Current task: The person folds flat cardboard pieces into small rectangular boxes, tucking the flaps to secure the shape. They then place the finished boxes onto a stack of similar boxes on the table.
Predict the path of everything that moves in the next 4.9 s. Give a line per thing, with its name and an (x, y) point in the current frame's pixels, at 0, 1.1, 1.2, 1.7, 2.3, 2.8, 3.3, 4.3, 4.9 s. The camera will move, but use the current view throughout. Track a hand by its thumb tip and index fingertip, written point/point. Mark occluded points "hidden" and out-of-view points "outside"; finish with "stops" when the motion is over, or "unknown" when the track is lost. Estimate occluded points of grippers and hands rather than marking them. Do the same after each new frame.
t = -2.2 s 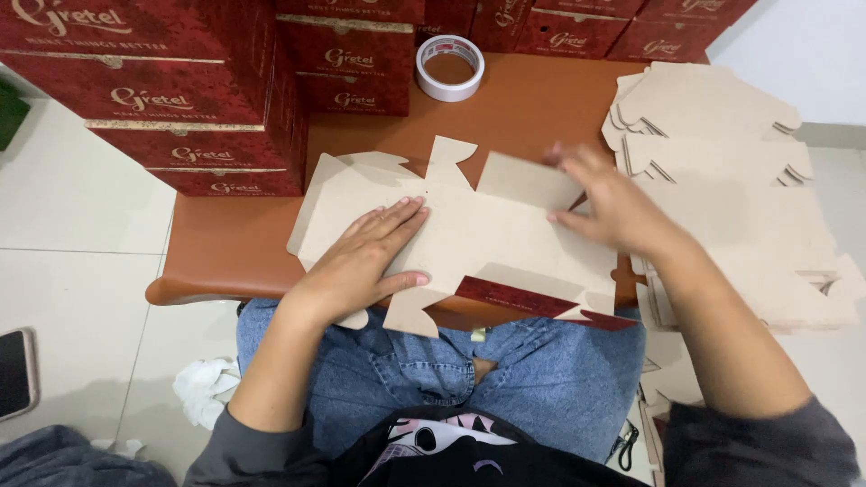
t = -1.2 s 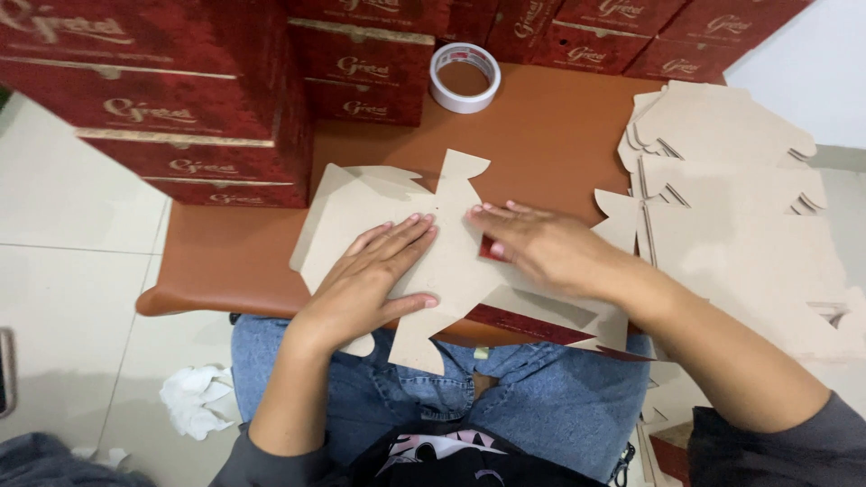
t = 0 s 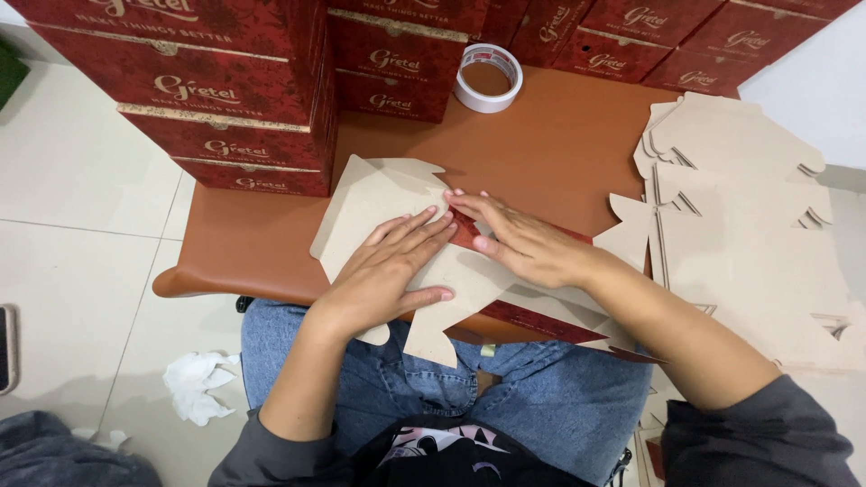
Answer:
red cardboard box with patterned tan lid: (476, 268) (481, 271) (481, 271) (485, 273) (478, 262) (488, 267) (486, 266) (510, 241) (517, 247)
left hand: (452, 299)/(453, 233) (451, 300)/(457, 233) (450, 299)/(458, 234) (453, 301)/(459, 233) (558, 367)/(561, 309) (546, 321)/(551, 320) (565, 350)/(559, 340) (391, 230)/(453, 199) (460, 346)/(455, 340)
right hand: (472, 239)/(449, 204) (615, 282)/(627, 250) (611, 304)/(616, 266) (620, 305)/(624, 288) (626, 369)/(626, 356) (605, 352)/(608, 348) (591, 347)/(586, 347) (494, 363)/(496, 335) (512, 323)/(511, 323)

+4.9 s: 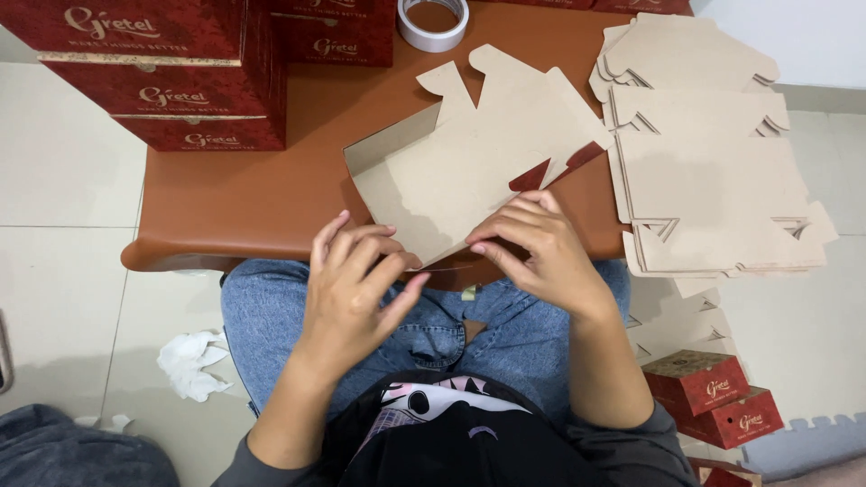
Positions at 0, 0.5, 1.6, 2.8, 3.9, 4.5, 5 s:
red cardboard box with patterned tan lid: (467, 169) (466, 162) (467, 157) (457, 147) (470, 179) (473, 170) (474, 171)
left hand: (422, 274)/(416, 268) (410, 253)/(399, 264) (426, 241)/(436, 231) (442, 247)/(448, 241) (423, 264)/(444, 263) (447, 219)/(446, 227) (449, 227)/(450, 230)
right hand: (470, 246)/(470, 247) (468, 231)/(465, 232) (541, 193)/(551, 161) (477, 224)/(465, 217) (523, 263)/(513, 255) (516, 252)/(515, 258) (513, 245)/(510, 245)

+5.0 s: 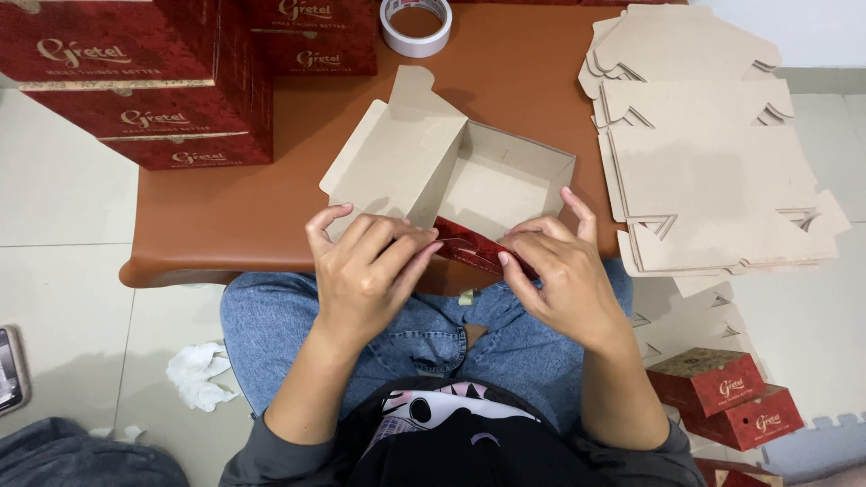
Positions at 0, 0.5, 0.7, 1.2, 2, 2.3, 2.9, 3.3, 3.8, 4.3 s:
red cardboard box with patterned tan lid: (460, 179) (467, 180) (469, 175) (470, 174) (469, 173) (471, 171) (469, 173) (464, 173) (462, 186) (478, 161)
left hand: (432, 238)/(433, 241) (452, 236)/(456, 242) (436, 229)/(433, 237) (446, 234)/(437, 241) (433, 233)/(428, 238) (434, 230)/(431, 238) (461, 243)/(461, 243) (439, 220)/(440, 223) (336, 146)/(332, 130) (363, 91)/(391, 91)
right hand: (500, 252)/(498, 252) (499, 255)/(491, 250) (497, 259)/(485, 254) (495, 259)/(483, 252) (497, 257)/(486, 252) (493, 262)/(483, 257) (479, 258)/(475, 251) (528, 258)/(524, 198) (594, 168)/(578, 140) (580, 45)/(547, 53)

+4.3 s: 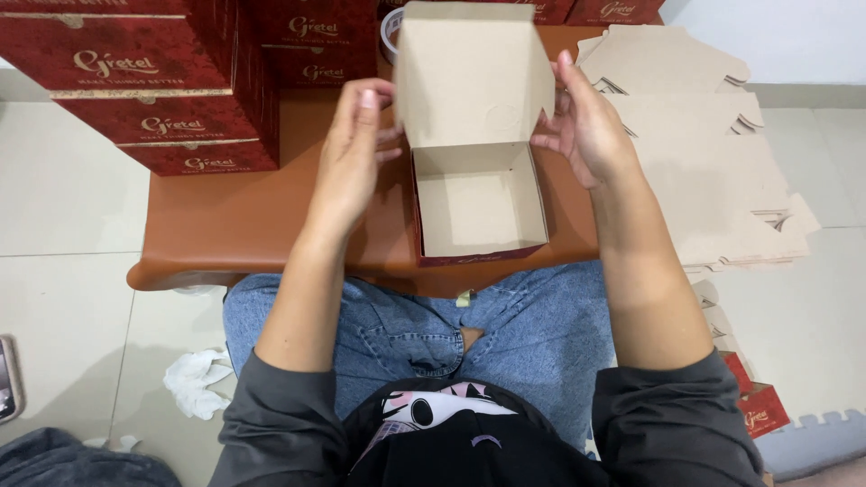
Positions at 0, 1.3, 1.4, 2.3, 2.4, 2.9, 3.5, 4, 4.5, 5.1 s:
red cardboard box with patterned tan lid: (474, 162) (492, 209) (494, 206) (490, 202) (487, 202) (486, 201) (483, 199) (483, 171) hidden outside
left hand: (369, 95)/(394, 97) (438, 250)/(431, 170) (437, 240)/(430, 161) (456, 251)/(470, 213) (451, 251)/(465, 222) (459, 249)/(472, 233) (455, 255)/(466, 235) (432, 237)/(402, 183) unknown
right hand: (565, 56)/(536, 64) (534, 264)/(538, 194) (543, 250)/(541, 191) (542, 241)/(534, 202) (540, 243)/(528, 210) (542, 241)/(517, 216) (534, 248)/(518, 214) (523, 246)/(553, 203) outside outside

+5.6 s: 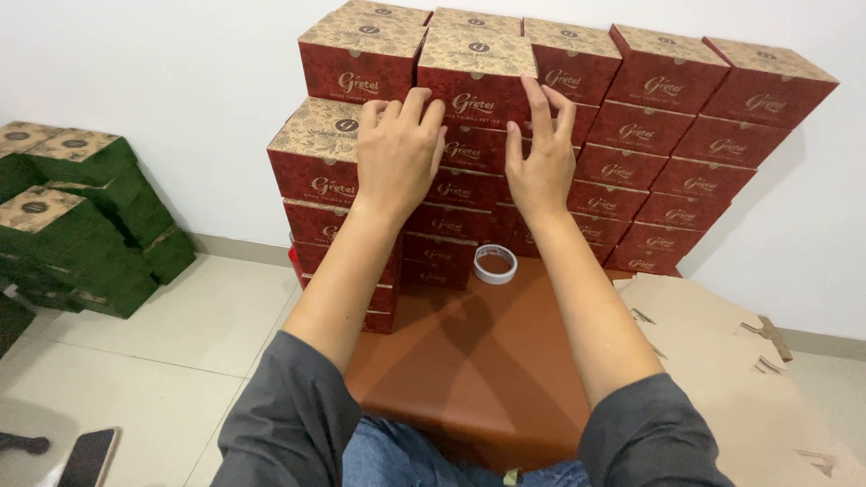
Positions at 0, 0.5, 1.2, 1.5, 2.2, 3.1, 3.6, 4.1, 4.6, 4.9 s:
red cardboard box with patterned tan lid: (476, 77) (481, 102) hidden hidden hidden hidden hidden hidden hidden hidden
flat red and tan cardboard box blank: (710, 372) (710, 372) (710, 372) (710, 372) (717, 388) (713, 363) (564, 377) (563, 364) (559, 355) (559, 354)
left hand: (441, 126)/(437, 109) (493, 252)/(504, 237) (508, 400)/(508, 362) (609, 454)/(628, 424) (644, 474)/(654, 467) (639, 479)/(658, 469) (461, 451)/(445, 399) (502, 433)/(505, 432) (500, 393)/(502, 385) (499, 391)/(505, 386)
right hand: (515, 122)/(524, 80) (516, 246)/(530, 209) (529, 417)/(530, 377) (650, 478)/(658, 439) (672, 485)/(680, 449) (778, 450)/(772, 448) (496, 449)/(489, 446) (600, 462)/(592, 450) (591, 435)/(599, 401) (505, 440)/(535, 387)

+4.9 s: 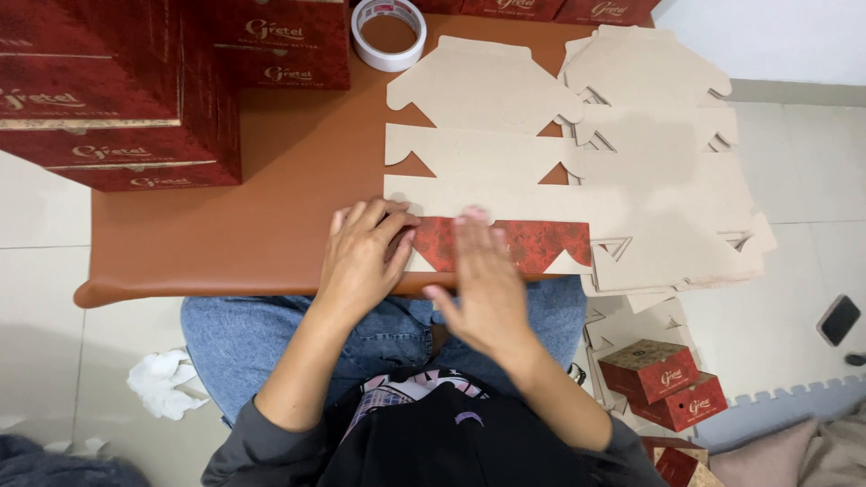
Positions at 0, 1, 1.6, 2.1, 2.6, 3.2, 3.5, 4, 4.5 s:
flat red and tan cardboard box blank: (487, 169) (479, 221) (462, 215) (463, 222) (453, 216) (460, 239) (459, 231) (470, 175) (443, 240)
left hand: (411, 238)/(418, 228) (393, 251)/(369, 259) (387, 232)/(356, 191) (331, 228)/(349, 224) (334, 215)/(305, 183) (444, 332)/(417, 277) (413, 248)/(371, 164) (400, 203)/(381, 170) (376, 258)/(383, 243)
right hand: (424, 288)/(456, 221) (555, 247)/(598, 196) (455, 250)/(481, 194) (382, 296)/(364, 253) (505, 305)/(473, 321) (477, 272)/(474, 244) (485, 214)/(484, 127) (535, 165)/(566, 142) (514, 242)/(514, 231)

